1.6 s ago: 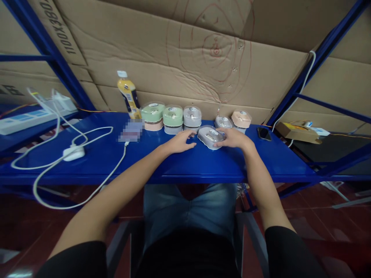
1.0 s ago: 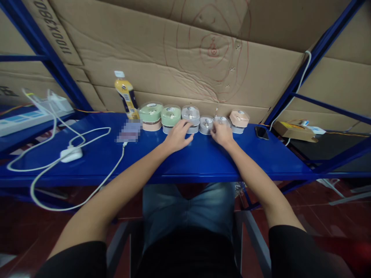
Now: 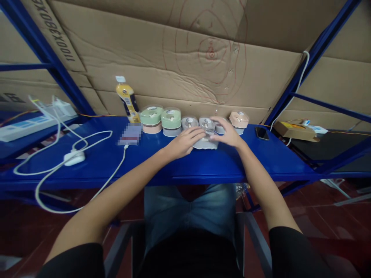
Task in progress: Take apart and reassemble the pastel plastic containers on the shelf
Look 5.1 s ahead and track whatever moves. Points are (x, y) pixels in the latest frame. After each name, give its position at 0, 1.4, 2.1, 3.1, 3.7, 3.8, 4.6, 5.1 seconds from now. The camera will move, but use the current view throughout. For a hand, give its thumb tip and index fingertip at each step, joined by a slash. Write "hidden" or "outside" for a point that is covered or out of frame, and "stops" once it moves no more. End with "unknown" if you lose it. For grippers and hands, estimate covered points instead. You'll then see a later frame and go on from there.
gray plastic container: (205, 140) (195, 138) (200, 144) (198, 144) (198, 144) (198, 144) (202, 132) (220, 114)
left hand: (189, 144)/(207, 135) (194, 144)/(193, 141) (199, 154)/(198, 131) (200, 155)/(199, 135) (199, 156)/(198, 136) (200, 156)/(198, 137) (197, 142)/(192, 122) (200, 140)/(198, 126)
right hand: (207, 137)/(207, 122) (213, 130)/(215, 122) (204, 149)/(199, 130) (195, 155)/(193, 134) (194, 154)/(194, 134) (194, 154)/(194, 134) (205, 144)/(203, 123) (212, 117)/(224, 108)

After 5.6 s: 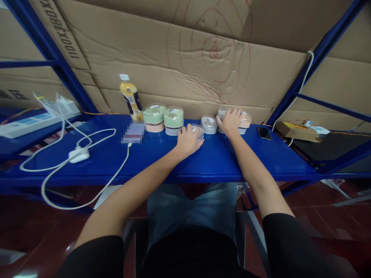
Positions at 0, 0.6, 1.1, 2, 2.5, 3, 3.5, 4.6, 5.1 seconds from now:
gray plastic container: (196, 133) (204, 144) (205, 141) (206, 143) (207, 143) (207, 144) (198, 142) (196, 124) (196, 124)
green plastic container: (173, 117) (173, 117) (173, 117) (173, 117) (173, 117) (173, 117) (173, 117) (174, 116) (191, 119)
left hand: (204, 141)/(201, 131) (202, 156)/(201, 129) (201, 145)/(203, 141) (204, 153)/(200, 130) (204, 155)/(202, 128) (203, 155)/(205, 129) (194, 152)/(191, 136) (186, 129)/(184, 112) (187, 133)/(198, 119)
right hand: (217, 116)/(227, 111) (196, 148)/(197, 130) (214, 129)/(217, 128) (206, 142)/(204, 129) (199, 147)/(197, 134) (198, 149)/(198, 137) (197, 146)/(198, 129) (208, 131)/(208, 131) (206, 129)/(209, 122)

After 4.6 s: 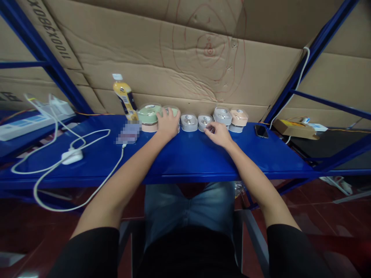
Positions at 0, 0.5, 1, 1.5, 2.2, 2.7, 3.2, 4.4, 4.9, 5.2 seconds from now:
gray plastic container: (167, 130) (167, 130) (167, 130) (167, 130) (167, 130) (167, 130) (167, 130) (169, 123) (199, 144) (200, 143)
green plastic container: (169, 115) (186, 119) (198, 143) (197, 142) (190, 135) (197, 141) (197, 138) (207, 115) stops
left hand: (182, 128)/(180, 111) (183, 133)/(194, 118) (196, 153)/(201, 135) (195, 153)/(197, 134) (188, 142)/(188, 135) (196, 152)/(195, 127) (196, 148)/(193, 126) (182, 129)/(176, 121) (198, 156)/(197, 140) (201, 155)/(197, 130)
right hand: (204, 130)/(204, 131) (202, 128)/(205, 121) (195, 151)/(195, 133) (204, 133)/(206, 123) (209, 133)/(213, 122) (193, 150)/(191, 131) (199, 134)/(197, 123) (228, 109)/(224, 119) (193, 149)/(192, 131) (195, 147)/(193, 130)

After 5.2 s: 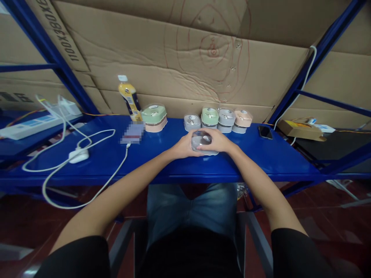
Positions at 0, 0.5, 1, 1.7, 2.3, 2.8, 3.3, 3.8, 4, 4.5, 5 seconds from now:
gray plastic container: (203, 144) (195, 137) (202, 143) (196, 145) (171, 135) (176, 123) stops
green plastic container: (154, 114) (154, 114) (154, 114) (154, 114) (154, 114) (154, 114) (156, 109) (199, 141) (200, 145) (199, 142) (191, 132)
left hand: (203, 156)/(200, 131) (195, 146)/(195, 140) (202, 154)/(198, 131) (199, 158)/(195, 134) (175, 142)/(170, 135) (176, 122)/(172, 114) (170, 114)/(154, 104) (200, 154)/(201, 131) (201, 156)/(199, 128) (198, 148)/(200, 144) (190, 138)/(189, 137)
right hand: (197, 148)/(196, 131) (214, 129)/(217, 127) (204, 142)/(202, 127) (191, 153)/(190, 135) (193, 142)/(191, 132) (194, 140)/(193, 135) (195, 138)/(195, 135) (194, 152)/(194, 126) (197, 149)/(196, 128) (211, 132)/(213, 124) (211, 132)/(214, 123)

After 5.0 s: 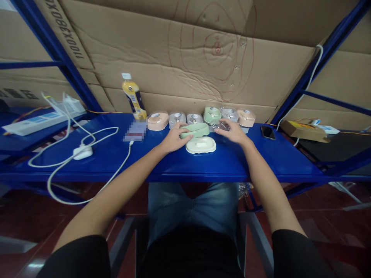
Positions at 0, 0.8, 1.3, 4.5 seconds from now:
green plastic container: (194, 130) (202, 141) (200, 143) (195, 114)
peach plastic container: (158, 121) (158, 121) (158, 121) (204, 143)
left hand: (192, 137)/(192, 136) (203, 153)/(199, 126) (201, 154)/(200, 129) (199, 152)/(204, 129)
right hand: (214, 131)/(216, 122) (199, 152)/(195, 131) (198, 139)/(194, 132) (202, 139)/(203, 123)

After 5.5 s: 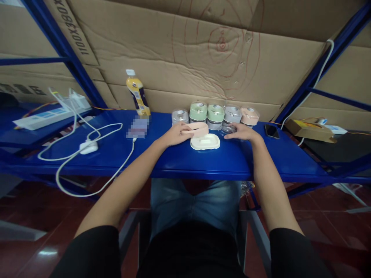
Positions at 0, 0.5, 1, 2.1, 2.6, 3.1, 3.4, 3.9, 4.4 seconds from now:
gray plastic container: (214, 125) (214, 125) (214, 125) (214, 125) (214, 125) (207, 125) (198, 125) stops
gray plastic container: (232, 114) (232, 114) (232, 114) (232, 114) (232, 114) (225, 115) (215, 114) stops
gray plastic container: (198, 122) (198, 122) (198, 122) (198, 122) (198, 122) (190, 124) (181, 123) stops
gray plastic container: (180, 117) (180, 117) (180, 117) (180, 117) (180, 117) (176, 123) (167, 122) (163, 121) (163, 121)
gray plastic container: hidden hidden (230, 126) (230, 126) (230, 126) (223, 126) (214, 126) stops
gray plastic container: (246, 128) (246, 128) (246, 128) (246, 128) (246, 128) (239, 128) (230, 127) stops
green plastic container: (216, 113) (216, 113) (216, 113) (216, 113) (216, 113) (208, 113) (198, 112) stops
green plastic container: (198, 110) (198, 110) (198, 110) (198, 110) (198, 110) (191, 111) (180, 109) stops
peach plastic container: (195, 130) (202, 134) (208, 140) (183, 105) (181, 110) (173, 109) (164, 109) (161, 108) (159, 108)
peach plastic container: (250, 116) (250, 116) (250, 116) (250, 116) (249, 116) (241, 115) (232, 115) (230, 115) (245, 98)
left hand: (193, 134)/(193, 132) (200, 142)/(199, 126) (206, 151)/(205, 122) (188, 119)/(174, 101) (186, 111)/(173, 103) (174, 105)/(166, 101) (162, 101)/(155, 99) (164, 99)/(153, 94) (193, 106)/(185, 96)
right hand: (224, 138)/(226, 128) (222, 135)/(225, 123) (203, 148)/(198, 129) (244, 107)/(239, 108) (259, 112)/(255, 112) (247, 111)/(244, 111) (237, 111)/(236, 111) (224, 125)/(228, 109) (242, 104)/(249, 94)

